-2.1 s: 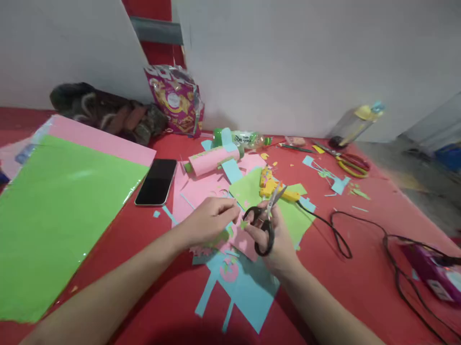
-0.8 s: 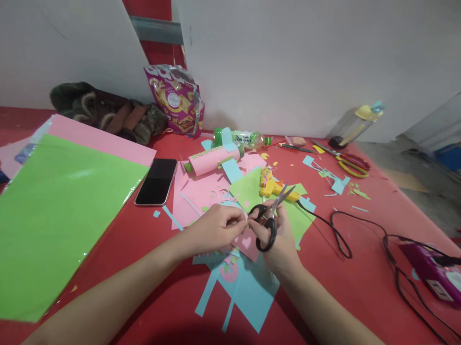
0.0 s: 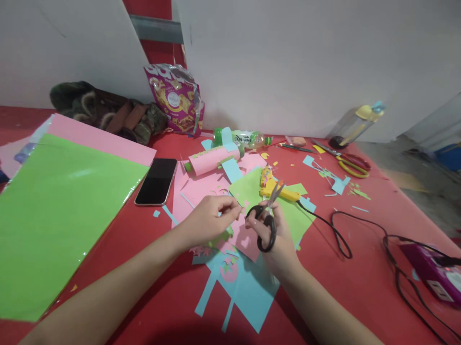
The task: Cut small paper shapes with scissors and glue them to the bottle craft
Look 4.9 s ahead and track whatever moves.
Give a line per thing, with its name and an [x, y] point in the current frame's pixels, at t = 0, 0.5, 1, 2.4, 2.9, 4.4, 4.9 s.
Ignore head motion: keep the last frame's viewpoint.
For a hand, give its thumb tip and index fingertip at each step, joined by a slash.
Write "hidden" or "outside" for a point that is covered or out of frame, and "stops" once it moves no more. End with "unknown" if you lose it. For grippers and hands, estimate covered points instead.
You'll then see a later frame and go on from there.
black-handled scissors: [267, 213] [245, 228] stops
small green paper cutout: [242, 208] [235, 199] [238, 204] [236, 205] [234, 204] [234, 205] [237, 207]
left hand: [239, 209]/[234, 221] [234, 198]/[228, 210] [236, 203]/[229, 216] [239, 205]/[227, 217] [236, 207]/[226, 218] [236, 209]/[227, 220] [240, 210]/[231, 222]
right hand: [250, 218]/[262, 208] [238, 241]/[241, 226] [236, 244]/[241, 227] [236, 245]/[241, 230] stops

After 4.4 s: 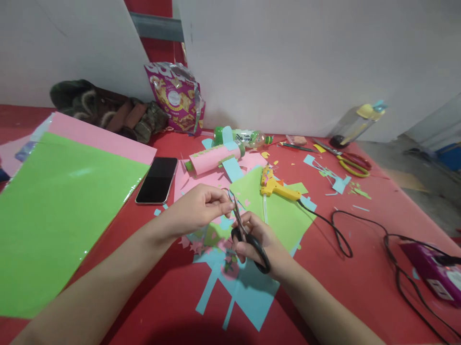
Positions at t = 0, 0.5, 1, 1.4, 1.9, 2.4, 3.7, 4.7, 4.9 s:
black-handled scissors: [242, 230] [244, 228] [245, 227] [247, 226] [246, 226] [246, 227] [244, 226] [244, 224] [248, 221]
small green paper cutout: [234, 203] [237, 205] [239, 206] [242, 207] [242, 207] [242, 209] [241, 206] [241, 204] [239, 200]
left hand: [237, 207]/[228, 218] [241, 208]/[232, 220] [240, 207]/[236, 221] [242, 206]/[240, 222] [243, 206]/[239, 224] [242, 206]/[237, 225] [240, 206]/[236, 223] [240, 203]/[237, 220] [238, 201]/[233, 217]
right hand: [236, 246]/[241, 230] [238, 244]/[240, 229] [240, 243]/[241, 227] [241, 241]/[241, 225] [240, 242]/[241, 227] [239, 242]/[241, 226] [236, 241]/[240, 225] [235, 240]/[242, 225] [238, 229]/[246, 219]

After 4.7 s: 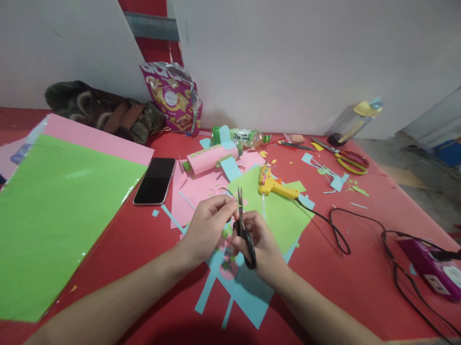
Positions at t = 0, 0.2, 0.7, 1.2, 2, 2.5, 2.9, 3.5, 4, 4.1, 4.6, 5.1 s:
black-handled scissors: [241, 223] [246, 220] [266, 211] [255, 212] [253, 216] [253, 214] [251, 216] [243, 221] [241, 221] [241, 221] [255, 208] [265, 206]
small green paper cutout: [238, 203] [236, 200] [243, 211] [238, 214] [237, 225] [222, 217] [226, 222] [231, 231] [228, 235] [229, 235] hidden hidden
left hand: [237, 202]/[234, 219] [235, 200]/[231, 217] [243, 209]/[241, 218] [237, 216]/[231, 224] [236, 223]/[232, 229] [222, 219]/[221, 221] [199, 252]/[195, 258] [230, 229]/[228, 227] [228, 226]/[227, 232] [228, 226]/[227, 232] [235, 239]/[232, 219] [241, 249]/[240, 228]
right hand: [232, 239]/[240, 224] [236, 228]/[244, 218] [248, 215]/[262, 204] [243, 218]/[254, 202] [241, 223]/[249, 207] [241, 221]/[249, 206] [240, 223]/[248, 208] [235, 229]/[240, 213] [233, 229]/[238, 213] [234, 229]/[237, 214] [243, 217]/[252, 203] [251, 211]/[263, 199]

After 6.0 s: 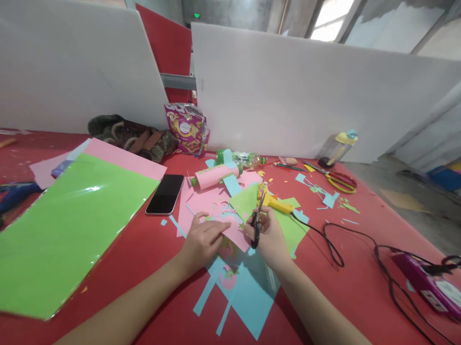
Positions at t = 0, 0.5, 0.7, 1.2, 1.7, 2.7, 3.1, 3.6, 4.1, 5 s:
black-handled scissors: [258, 218] [258, 219] [254, 223] [250, 229] [244, 228] [239, 233] [239, 233] [241, 232] [246, 228] [259, 225]
small green paper cutout: hidden [241, 226] [240, 228] [239, 230] [237, 233] [232, 234] [232, 233] [233, 233] [230, 231] [225, 223]
small pink paper sheet: [237, 233] [239, 236] [236, 236] [237, 236] [237, 243] [229, 248] [231, 246] [230, 246] [230, 237] [237, 217]
left hand: [221, 229]/[231, 227] [231, 235]/[235, 235] [230, 231]/[232, 223] [232, 237]/[236, 223] [233, 241]/[234, 230] [231, 232]/[224, 222] [231, 232]/[225, 223] [229, 235]/[224, 224] [228, 230]/[221, 223] [225, 223]/[220, 223]
right hand: [245, 227]/[255, 212] [247, 226]/[255, 211] [246, 228]/[252, 215] [246, 227]/[248, 218] [247, 235]/[244, 221] [242, 238]/[238, 226] [243, 235]/[240, 225] [241, 237]/[242, 223] [241, 233]/[246, 220] [248, 223]/[261, 212]

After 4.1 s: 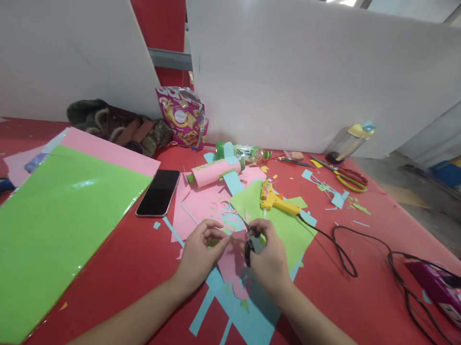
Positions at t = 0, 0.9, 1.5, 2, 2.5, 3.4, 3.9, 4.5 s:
black-handled scissors: [250, 236] [264, 233] [267, 227] [249, 238] [237, 252] [235, 252] stops
small green paper cutout: [231, 238] [225, 229] [231, 238] [211, 215] [209, 213] [218, 222] stops
small pink paper sheet: [233, 259] [241, 235] [241, 233] [220, 203] [217, 201] [231, 208] stops
left hand: [229, 237]/[221, 228] [226, 230]/[220, 229] [235, 240]/[224, 240] [214, 220]/[206, 221] [212, 215]/[202, 219] [224, 223]/[214, 227] [224, 224]/[214, 225] [222, 223]/[212, 221]
right hand: [244, 240]/[249, 227] [252, 230]/[267, 217] [255, 226]/[268, 217] [240, 238]/[242, 236] [225, 259]/[231, 259] [221, 259]/[233, 255] [218, 264]/[232, 255] [219, 263]/[233, 256]

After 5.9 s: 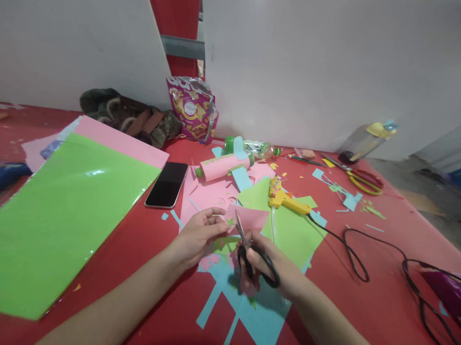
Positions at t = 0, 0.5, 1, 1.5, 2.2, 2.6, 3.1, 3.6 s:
small green paper cutout: [230, 222] [229, 226] [227, 224] [225, 220] [224, 217] [223, 215] [227, 224] [227, 224]
left hand: [232, 223]/[224, 214] [231, 226]/[224, 215] [229, 225]/[225, 214] [225, 220]/[222, 210] [224, 215]/[219, 205] [223, 213]/[218, 206] [229, 226]/[226, 215] [230, 226]/[227, 215]
right hand: [246, 248]/[246, 252] [240, 254]/[245, 250] [239, 257]/[245, 250] [235, 258]/[246, 249] [234, 259]/[243, 249] [235, 257]/[244, 250] [237, 255]/[245, 248] [237, 254]/[247, 249]

